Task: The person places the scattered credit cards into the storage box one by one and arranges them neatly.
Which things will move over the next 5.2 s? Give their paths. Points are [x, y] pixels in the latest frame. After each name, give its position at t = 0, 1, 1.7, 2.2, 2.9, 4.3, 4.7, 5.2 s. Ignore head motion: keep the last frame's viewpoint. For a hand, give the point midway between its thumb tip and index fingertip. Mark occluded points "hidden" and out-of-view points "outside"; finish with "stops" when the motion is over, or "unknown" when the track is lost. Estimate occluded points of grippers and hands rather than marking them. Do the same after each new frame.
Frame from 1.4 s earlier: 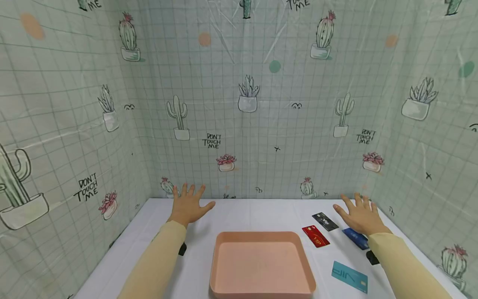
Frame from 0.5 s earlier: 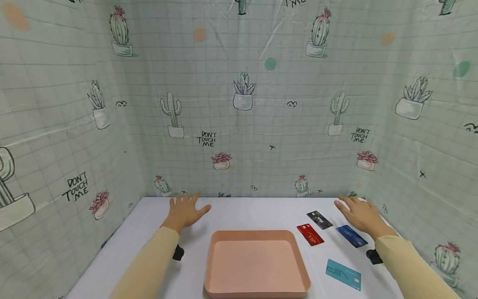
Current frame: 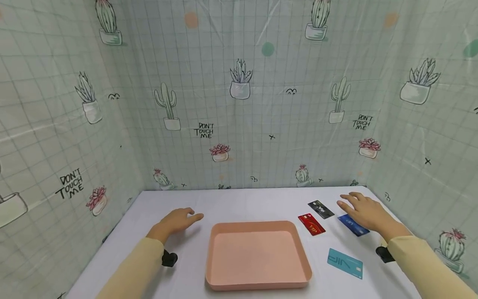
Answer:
teal VIP card: [345, 263] [345, 263] [343, 262] [341, 261] [336, 261] [291, 240] [280, 243] [272, 246]
left hand: [201, 213] [216, 228] [216, 230] [216, 226] stops
right hand: [339, 200] [337, 247] [338, 259] [336, 259] [333, 260] [292, 240] [281, 244] [274, 247]

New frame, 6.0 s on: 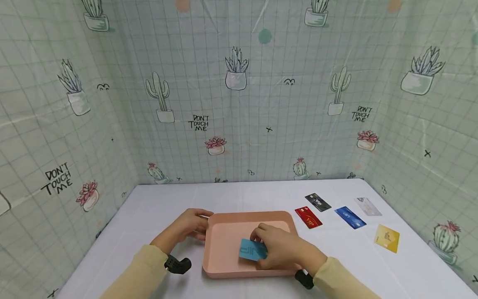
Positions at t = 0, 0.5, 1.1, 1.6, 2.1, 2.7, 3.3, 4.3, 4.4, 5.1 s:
teal VIP card: [254, 251] [249, 253] [247, 260] [242, 261] [236, 263] [229, 265] hidden [227, 265] stops
right hand: [255, 251] [251, 254] [247, 259] [242, 263] [237, 265] [229, 267] unknown

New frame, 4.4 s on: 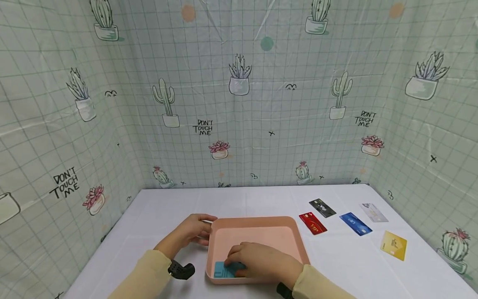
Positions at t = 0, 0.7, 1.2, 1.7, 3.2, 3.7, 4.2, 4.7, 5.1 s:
right hand: [231, 270] [245, 259] [260, 250] [272, 248] [303, 228] [310, 226] [315, 225] stops

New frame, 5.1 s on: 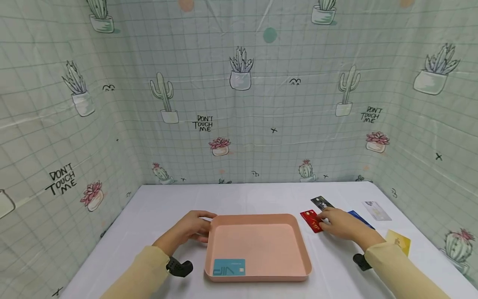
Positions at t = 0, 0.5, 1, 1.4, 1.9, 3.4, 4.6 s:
red VIP card: [313, 221] [314, 220] [314, 219] [313, 220] [314, 220] [315, 211] [298, 206]
right hand: [318, 221] [313, 223] [313, 222] [315, 221] [317, 221] [319, 214] [302, 210]

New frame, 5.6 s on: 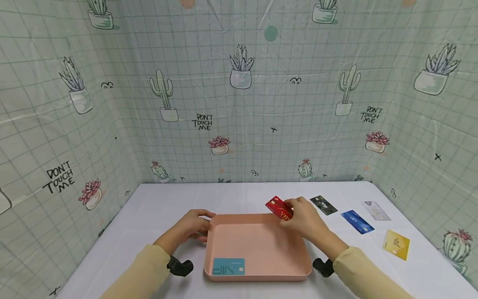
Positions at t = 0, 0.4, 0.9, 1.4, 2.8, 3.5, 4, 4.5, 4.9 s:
red VIP card: [279, 208] [275, 211] [273, 214] [266, 216] [251, 224] [251, 238] [251, 240] [246, 242] [243, 243]
right hand: [285, 212] [280, 215] [278, 218] [271, 219] [257, 226] [257, 238] [256, 242] [250, 244] [247, 244]

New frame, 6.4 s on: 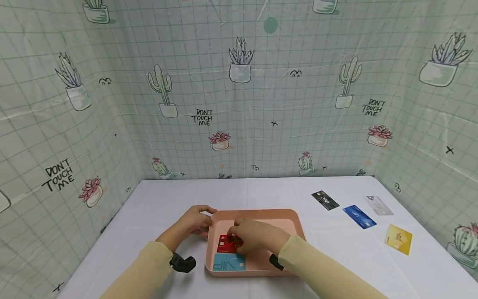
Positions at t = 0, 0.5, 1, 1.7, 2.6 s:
right hand: [235, 243] [234, 244] [233, 244] [236, 244] [263, 233]

